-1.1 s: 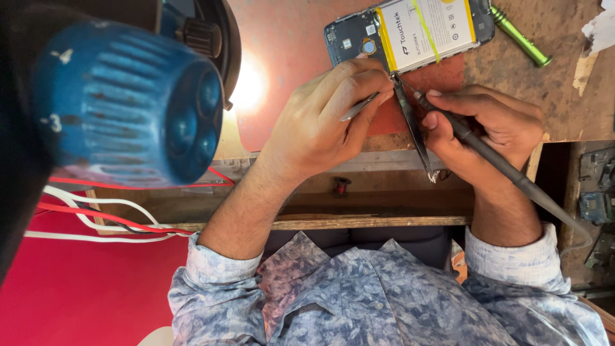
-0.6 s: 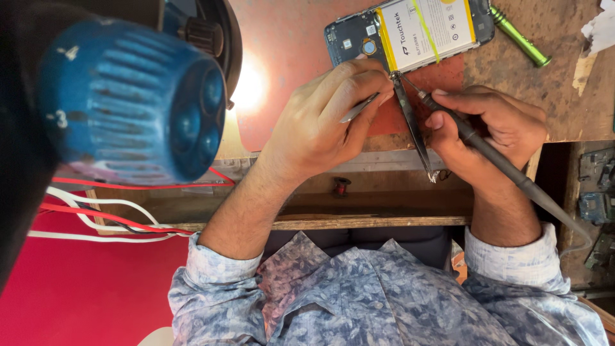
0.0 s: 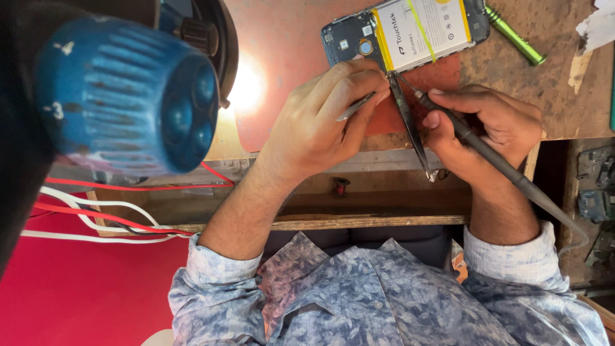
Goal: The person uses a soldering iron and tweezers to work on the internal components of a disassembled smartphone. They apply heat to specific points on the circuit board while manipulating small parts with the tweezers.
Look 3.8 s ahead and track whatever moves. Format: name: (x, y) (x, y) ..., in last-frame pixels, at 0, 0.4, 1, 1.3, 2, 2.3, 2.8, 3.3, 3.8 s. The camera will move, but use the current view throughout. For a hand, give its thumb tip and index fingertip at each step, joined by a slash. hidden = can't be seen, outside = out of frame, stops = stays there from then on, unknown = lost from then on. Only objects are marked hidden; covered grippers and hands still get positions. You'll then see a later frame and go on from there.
dark gray soldering iron: (490, 155) (489, 155) (490, 153) (490, 153) (490, 154) (489, 154) (503, 154) (550, 180) (562, 203)
silver metal tweezers: (357, 106) (357, 105) (357, 103) (355, 102) (353, 101) (355, 103) (345, 91) (309, 100) hidden
left hand: (379, 94)/(373, 83) (380, 94)/(374, 82) (379, 94)/(375, 80) (378, 92)/(374, 78) (378, 92)/(372, 80) (379, 93)/(373, 81) (378, 85)/(361, 71) (350, 80)/(337, 78) (439, 137)/(448, 111)
right hand: (428, 111)/(443, 94) (424, 109)/(438, 93) (428, 110)/(440, 98) (428, 111)/(439, 94) (428, 110)/(438, 96) (428, 111)/(438, 96) (458, 102)/(465, 96) (531, 126)/(534, 120) (550, 147)/(549, 149)

